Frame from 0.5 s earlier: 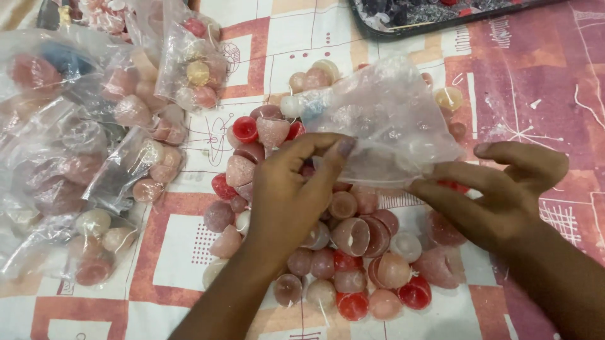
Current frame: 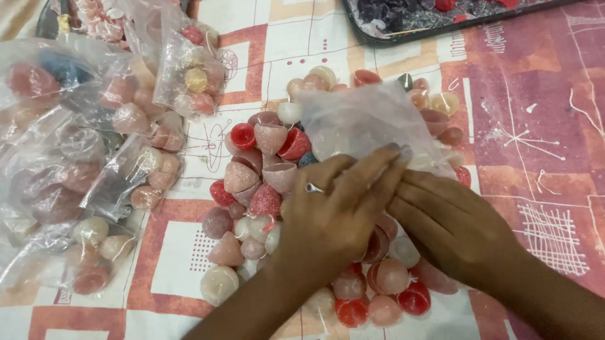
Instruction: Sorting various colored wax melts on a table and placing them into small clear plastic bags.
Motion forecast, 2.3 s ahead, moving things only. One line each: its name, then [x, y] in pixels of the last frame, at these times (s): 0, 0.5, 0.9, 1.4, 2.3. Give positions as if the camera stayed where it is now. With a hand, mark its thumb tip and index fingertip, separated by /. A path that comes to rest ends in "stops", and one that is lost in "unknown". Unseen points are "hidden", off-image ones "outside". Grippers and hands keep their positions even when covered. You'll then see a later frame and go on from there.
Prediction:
clear plastic bag: [371, 130] [401, 169] [405, 155] [378, 73] [421, 96]
white wax melt: hidden hidden hidden [406, 151] [459, 219]
left hand: [376, 196]/[394, 157] [446, 279]/[471, 246] [416, 255]/[444, 223] [299, 128]/[342, 50] [338, 113]/[375, 55]
right hand: [404, 220]/[391, 198] [404, 224]/[382, 198] [404, 229]/[382, 205] [433, 125]/[432, 109] [501, 245]/[458, 185]

